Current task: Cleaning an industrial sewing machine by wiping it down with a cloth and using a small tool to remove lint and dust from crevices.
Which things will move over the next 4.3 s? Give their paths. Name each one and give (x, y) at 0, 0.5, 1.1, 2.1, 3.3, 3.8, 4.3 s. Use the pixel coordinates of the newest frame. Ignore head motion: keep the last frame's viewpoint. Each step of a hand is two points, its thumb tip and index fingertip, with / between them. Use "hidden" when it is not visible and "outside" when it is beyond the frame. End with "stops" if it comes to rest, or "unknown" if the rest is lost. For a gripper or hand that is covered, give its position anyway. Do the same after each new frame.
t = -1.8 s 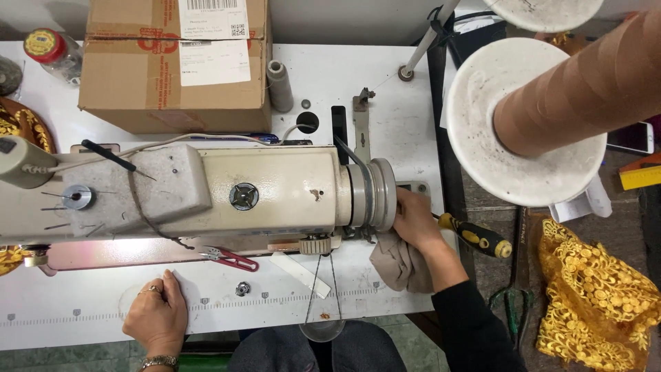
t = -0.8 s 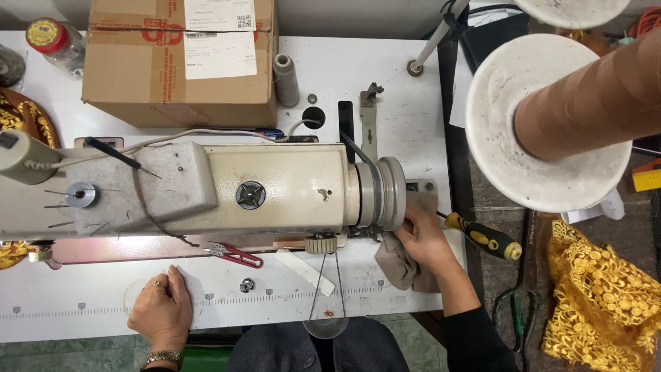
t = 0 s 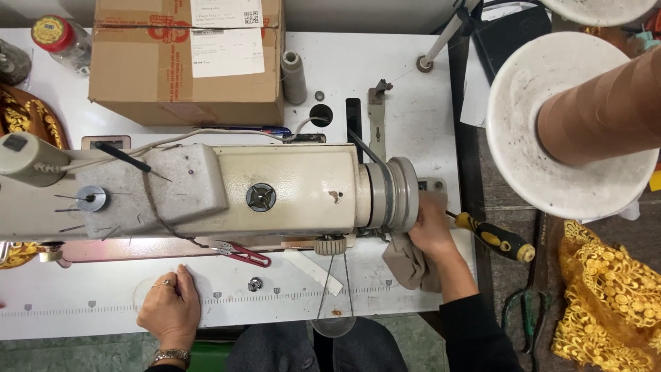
left hand: (177, 267)/(181, 295) (183, 290)/(170, 296) (164, 317)/(153, 302) (155, 317)/(134, 311) (156, 304)/(147, 296) (157, 304)/(141, 301) (165, 292)/(151, 291)
right hand: (407, 214)/(401, 218) (386, 247)/(396, 234) (405, 234)/(411, 238) (381, 251)/(372, 267) (376, 251)/(373, 276) (364, 263)/(362, 279) (360, 267)/(359, 287)

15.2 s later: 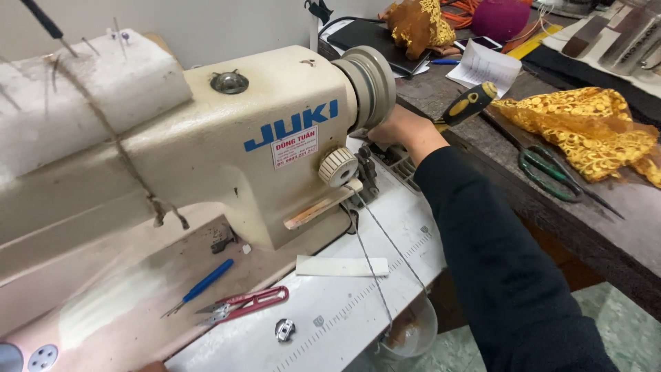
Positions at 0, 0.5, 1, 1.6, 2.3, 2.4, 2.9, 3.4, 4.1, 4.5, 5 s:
grey cleaning cloth: hidden (415, 194) (414, 227) (448, 238) (426, 259) (436, 237) (435, 233) (468, 258) (323, 227) (289, 260) (264, 272)
right hand: (371, 130)/(366, 128) (422, 214)/(405, 195) (418, 239)/(400, 229) (463, 245)/(440, 258) (440, 268)/(409, 261) (448, 248)/(429, 254) (437, 241)/(415, 235) (464, 257)/(451, 239) (329, 244)/(335, 259) (292, 276)/(279, 268) (256, 288)/(235, 277)

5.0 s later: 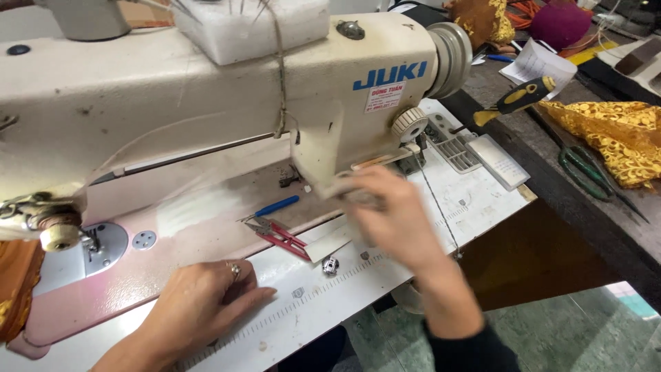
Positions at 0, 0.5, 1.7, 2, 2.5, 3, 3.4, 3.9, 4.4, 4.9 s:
grey cleaning cloth: (349, 192) (400, 205) (344, 208) (343, 208) (331, 210) (262, 175) (278, 191) (336, 212) (307, 198) (285, 188)
red thread snips: (279, 237) (266, 225) (160, 263) stops
small dark metal presser foot: (289, 180) (289, 180) hidden hidden (263, 218) (246, 252) (240, 257) stops
left hand: (270, 295)/(240, 301) (338, 253)/(340, 241) (293, 191)/(294, 179) (311, 194)/(304, 188) (275, 223)/(271, 217) (262, 251)/(256, 249) (256, 255)/(248, 253) (249, 256)/(249, 254) stops
right hand: (339, 205)/(327, 191) (400, 190)/(401, 173) (352, 226)/(339, 203) (354, 226)/(341, 203) (346, 225)/(331, 205) (276, 187)/(257, 176) (303, 205)/(276, 195) (355, 234)/(330, 211) (246, 164)/(243, 161) (297, 211)/(285, 200)

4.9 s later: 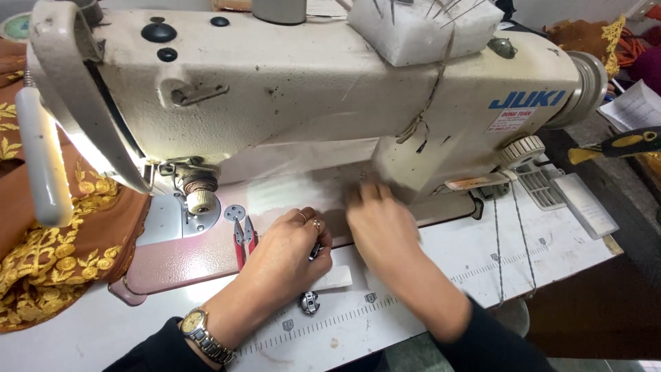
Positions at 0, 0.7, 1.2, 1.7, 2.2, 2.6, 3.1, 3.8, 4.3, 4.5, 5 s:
grey cleaning cloth: (362, 188) (329, 186) (313, 161) (312, 160) (381, 212) (486, 181) (424, 177) (484, 101) (521, 84) (494, 127) (572, 44)
red thread snips: (245, 241) (245, 241) (245, 241) (245, 241) (245, 241) (245, 241) (245, 241) (319, 201) (324, 201) hidden hidden
blue seam ripper: hidden hidden hidden hidden hidden hidden (335, 242) (329, 233) (334, 229) hidden hidden
white fabric strip: (334, 278) (334, 278) (334, 278) (334, 278) (334, 278) (334, 278) (334, 278) (366, 281) (371, 284) (368, 275) (368, 261)
small dark metal presser foot: (315, 250) (316, 251) (318, 250) (316, 250) (319, 251) (342, 237) (346, 239) (351, 241) hidden hidden hidden
left hand: (322, 249)/(322, 249) (324, 250)/(324, 250) (324, 247)/(326, 246) (323, 250)/(323, 248) (326, 249)/(327, 248) (348, 242)/(352, 241) (343, 249)/(343, 234) (352, 251)/(330, 212) (362, 264)/(364, 243) (364, 235)/(362, 225) (369, 234)/(363, 218)
right hand: (369, 213)/(359, 200) (362, 203)/(312, 195) (317, 170)/(304, 161) (295, 151)/(308, 174) (400, 238)/(370, 210) (492, 205)/(475, 179) (422, 197)/(425, 180) (480, 115)/(487, 93) (508, 99)/(516, 77) (482, 151)/(470, 140) (583, 61)/(560, 33)

